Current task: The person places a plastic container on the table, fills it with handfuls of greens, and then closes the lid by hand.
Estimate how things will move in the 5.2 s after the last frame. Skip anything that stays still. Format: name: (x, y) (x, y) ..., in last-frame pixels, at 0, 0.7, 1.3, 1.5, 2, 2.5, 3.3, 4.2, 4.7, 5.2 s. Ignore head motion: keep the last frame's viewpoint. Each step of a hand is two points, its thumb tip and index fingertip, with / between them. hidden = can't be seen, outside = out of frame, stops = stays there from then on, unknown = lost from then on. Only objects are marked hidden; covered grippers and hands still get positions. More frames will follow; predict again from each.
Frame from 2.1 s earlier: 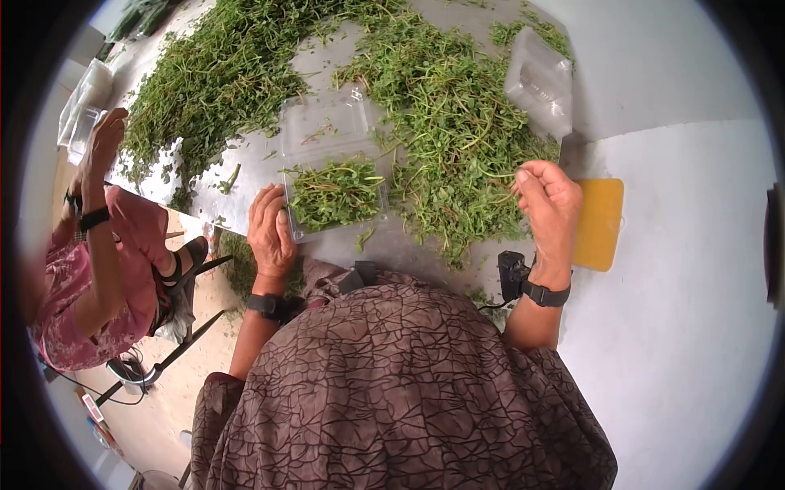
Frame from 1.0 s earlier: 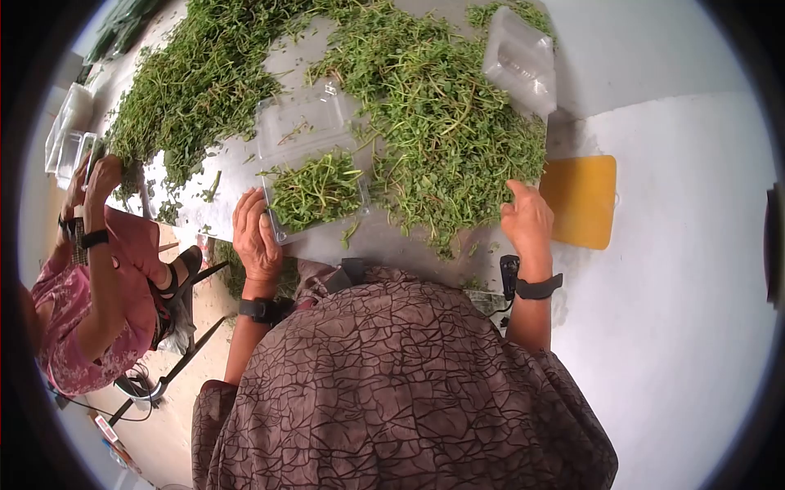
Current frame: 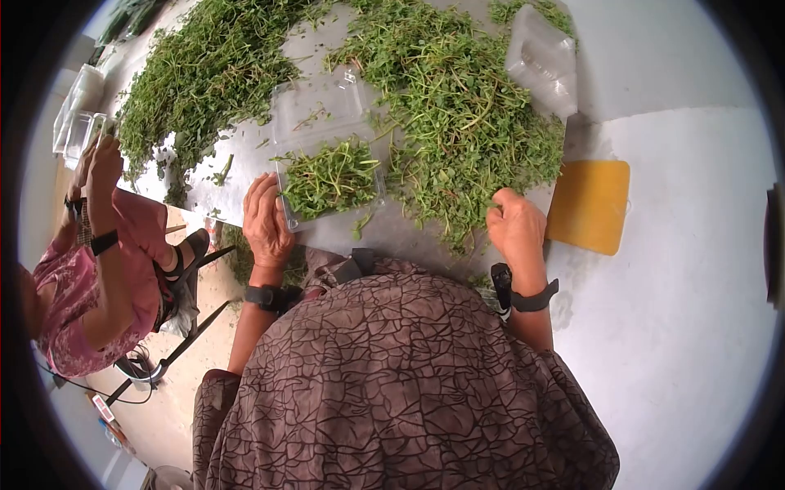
right hand: (490, 210)/(497, 200) (484, 200)/(486, 178) (408, 182)/(405, 151) (455, 176)/(459, 148) (501, 225)/(512, 224) (551, 184)/(563, 157) (542, 172)/(540, 164) (510, 192)/(525, 170) (521, 187)/(521, 169) (402, 167)/(401, 132)

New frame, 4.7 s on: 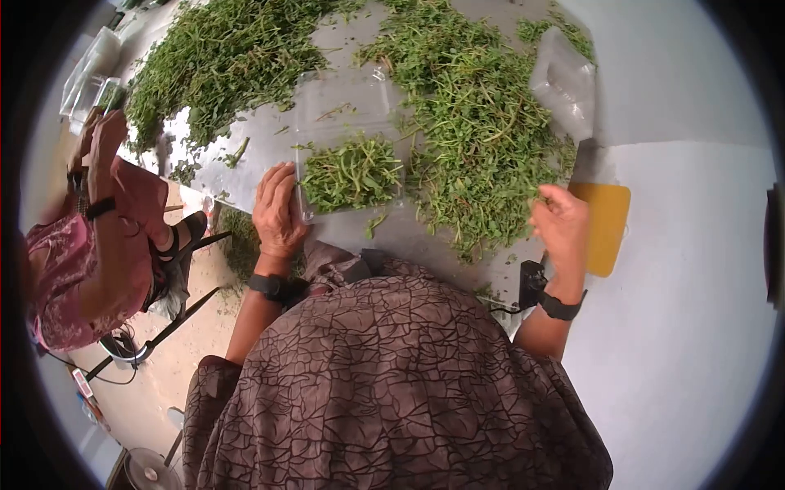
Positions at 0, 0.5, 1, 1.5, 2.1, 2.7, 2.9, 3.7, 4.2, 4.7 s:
left hand: (290, 191)/(295, 175) (294, 188)/(295, 176) (291, 190)/(296, 175) (294, 189)/(295, 175) (285, 188)/(291, 182) (285, 187)/(290, 181) (283, 189)/(290, 181) (285, 191)/(291, 182) (285, 188)/(293, 181) (301, 259)/(307, 250)
right hand: (535, 204)/(536, 186) (432, 171)/(434, 137) (500, 223)/(507, 209) (513, 239)/(524, 234) (500, 226)/(503, 230) (471, 235)/(481, 237) (466, 235)/(476, 239) (451, 184)/(465, 164) (527, 223)/(536, 218) (532, 211)/(536, 213)

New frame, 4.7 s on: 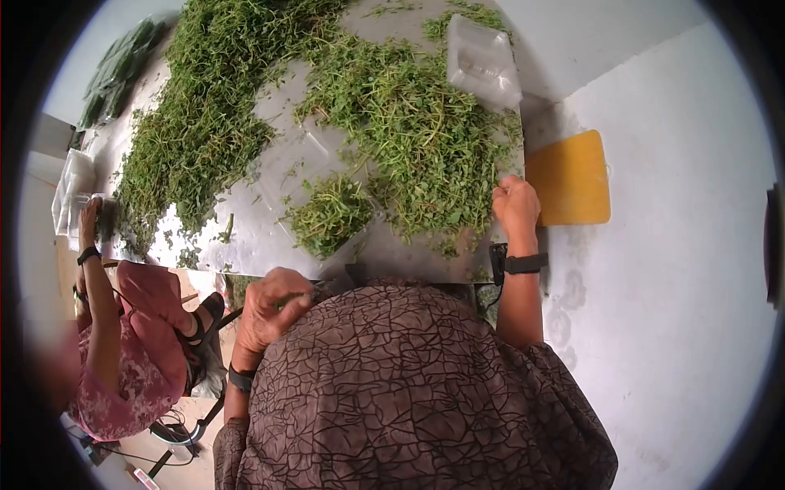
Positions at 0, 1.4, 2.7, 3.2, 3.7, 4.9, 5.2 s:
left hand: (302, 297)/(303, 288) (331, 306)/(330, 294) (268, 234)/(267, 231) (269, 236)/(269, 235) stops
right hand: (497, 188)/(502, 189) (501, 189)/(504, 190) (376, 191)/(375, 185) (446, 187)/(450, 183) (451, 149)/(458, 146) (391, 160)/(389, 136) (455, 148)/(463, 126)

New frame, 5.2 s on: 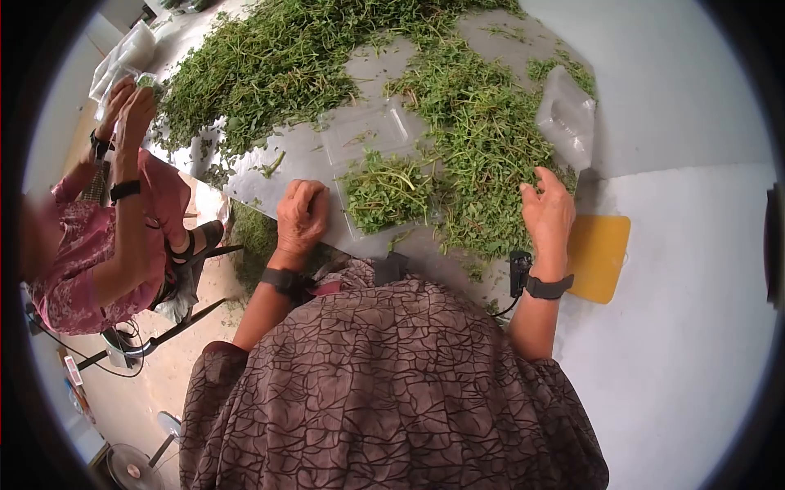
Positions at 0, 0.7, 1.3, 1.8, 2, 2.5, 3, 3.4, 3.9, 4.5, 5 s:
left hand: (321, 194)/(321, 191) (320, 193)/(319, 191) (323, 192)/(322, 190) (323, 195)/(322, 192) (322, 196)/(320, 194) (322, 196)/(321, 193) (324, 194)/(322, 193) (322, 195)/(321, 193) (322, 195)/(320, 193) (320, 194)/(318, 190) (334, 145)/(356, 119)
right hand: (523, 186)/(537, 170) (536, 197)/(526, 200) (645, 411)/(628, 415) (554, 389)/(554, 389) (564, 366)/(565, 362) (510, 169)/(515, 159) (535, 154)/(535, 152) (497, 141)/(520, 126) (493, 145)/(499, 151) (429, 164)/(435, 154) (425, 206)/(435, 186)

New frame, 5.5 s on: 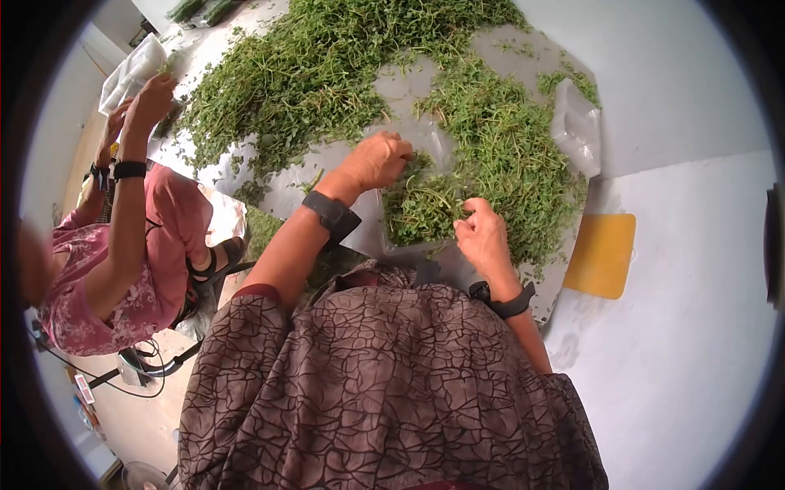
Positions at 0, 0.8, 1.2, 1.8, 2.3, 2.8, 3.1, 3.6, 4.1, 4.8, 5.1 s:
leafy green sprig: (416, 163) (432, 193) (431, 207) (433, 236) (425, 188) hidden hidden hidden hidden hidden hidden
left hand: (399, 161)/(406, 156) (419, 198)/(415, 200) (421, 212)/(423, 212) (417, 248)/(417, 250) (394, 177)/(407, 167) (364, 174)/(369, 151) (377, 161)/(382, 145) (379, 148)/(384, 143) (380, 201)/(386, 187) (396, 220)/(423, 195) (400, 221)/(410, 204)
right hand: (456, 223)/(464, 207) (437, 215)/(443, 178) (440, 217)/(440, 207) (449, 230)/(446, 224) (461, 198)/(461, 182) (455, 213)/(455, 180) (429, 221)/(429, 195) (442, 216)/(443, 189) (480, 230)/(486, 211) (472, 239)/(473, 217) (469, 241)/(467, 222)

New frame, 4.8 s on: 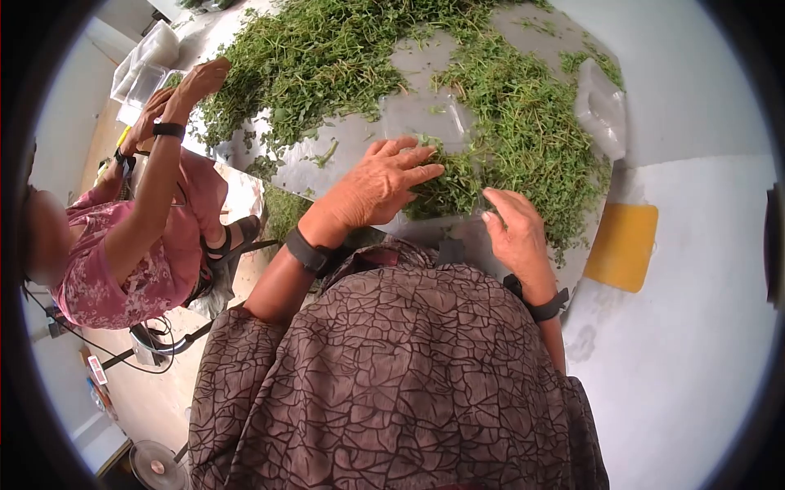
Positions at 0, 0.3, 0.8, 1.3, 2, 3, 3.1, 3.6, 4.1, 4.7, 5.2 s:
clear plastic clamshell container: (430, 159) (430, 159) (430, 159) (430, 159) (430, 159) (430, 163) (426, 161) (400, 155) (422, 160) (431, 159) (427, 155)
left hand: (410, 192)/(439, 167) (415, 195)/(425, 176) (399, 209)/(416, 180) (419, 197)/(426, 160) (423, 167)/(425, 137) (402, 129)/(402, 126) (398, 132)/(397, 124) (372, 182)/(353, 140) (395, 201)/(378, 147) (407, 208)/(407, 163) (399, 147)/(380, 105)
right hand: (491, 215)/(492, 192) (488, 218)/(486, 197) (477, 213)/(473, 187) (477, 188)/(477, 159) (475, 173)/(476, 145) (473, 217)/(473, 213) (472, 212)/(470, 213) (464, 154)/(466, 137) (462, 199)/(471, 166) (446, 215)/(462, 170) (455, 204)/(461, 171)

